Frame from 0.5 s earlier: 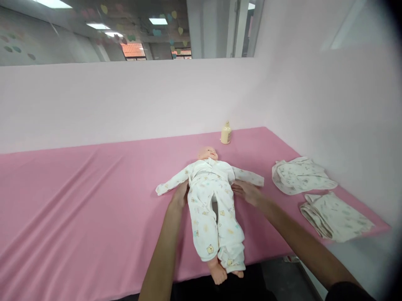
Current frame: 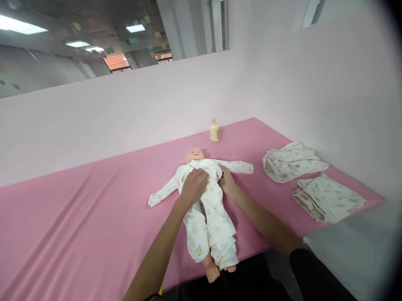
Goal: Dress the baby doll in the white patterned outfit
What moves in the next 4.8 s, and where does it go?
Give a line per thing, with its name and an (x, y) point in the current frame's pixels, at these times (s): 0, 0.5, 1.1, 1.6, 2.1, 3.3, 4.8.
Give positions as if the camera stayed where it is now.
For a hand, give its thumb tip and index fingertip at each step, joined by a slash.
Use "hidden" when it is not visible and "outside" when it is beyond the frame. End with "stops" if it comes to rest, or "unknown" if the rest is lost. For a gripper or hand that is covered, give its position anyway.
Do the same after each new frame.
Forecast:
white patterned baby pants: (209, 217) (220, 210) (223, 209) (218, 209) (214, 211) (191, 214) (188, 229)
left hand: (206, 177)/(208, 177) (209, 184)/(204, 180) (204, 167)/(207, 169) (205, 169)/(205, 170) (185, 183)/(183, 183) unknown
right hand: (219, 164)/(214, 168) (213, 158)/(211, 162) (213, 161)/(211, 163) (214, 161)/(211, 164) (214, 162)/(210, 164) (212, 165)/(210, 165) (216, 175)/(218, 173)

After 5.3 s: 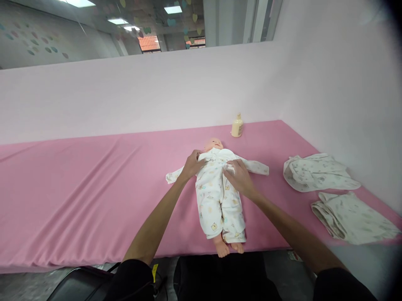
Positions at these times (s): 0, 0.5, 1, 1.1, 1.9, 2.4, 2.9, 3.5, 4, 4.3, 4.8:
white patterned baby pants: (220, 201) (220, 201) (220, 201) (220, 201) (220, 201) (220, 208) (220, 210) (220, 211) (221, 215) (221, 215) (221, 218)
white patterned baby shirt: (217, 158) (216, 161) (218, 169) stops
left hand: (206, 160)/(203, 155) (206, 178)/(211, 172) (206, 191)/(210, 187) (206, 195)/(210, 190) (206, 234)/(204, 225) (203, 248)/(205, 242) (210, 250)/(215, 242) (200, 260)/(205, 262) (194, 264)/(195, 265) (206, 258)/(209, 250) (202, 261)/(206, 258)
right hand: (226, 169)/(227, 163) (233, 161)/(232, 159) (240, 195)/(244, 200) (238, 198)/(240, 202) (244, 196)/(241, 197) (244, 204)/(242, 194) (246, 246)/(236, 241) (252, 253)/(242, 246) (266, 265)/(255, 256) (254, 254)/(244, 246) (257, 268)/(251, 263)

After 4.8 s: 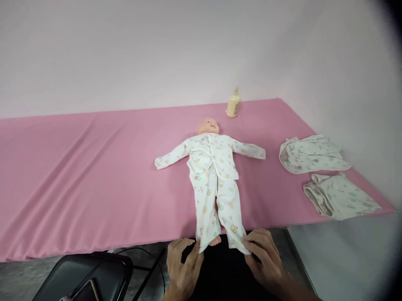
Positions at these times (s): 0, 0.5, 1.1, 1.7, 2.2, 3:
white patterned baby pants: (216, 206) (216, 201) (218, 211) (220, 214) stops
left hand: (196, 245)/(200, 244) (208, 242)/(212, 240) (203, 261)/(207, 267) (197, 172)/(200, 170) (191, 175)/(191, 164) (186, 179)/(182, 186)
right hand: (251, 249)/(246, 247) (222, 233)/(219, 234) (231, 258)/(222, 257) (225, 177)/(221, 177) (236, 178)/(233, 167) (239, 174)/(242, 180)

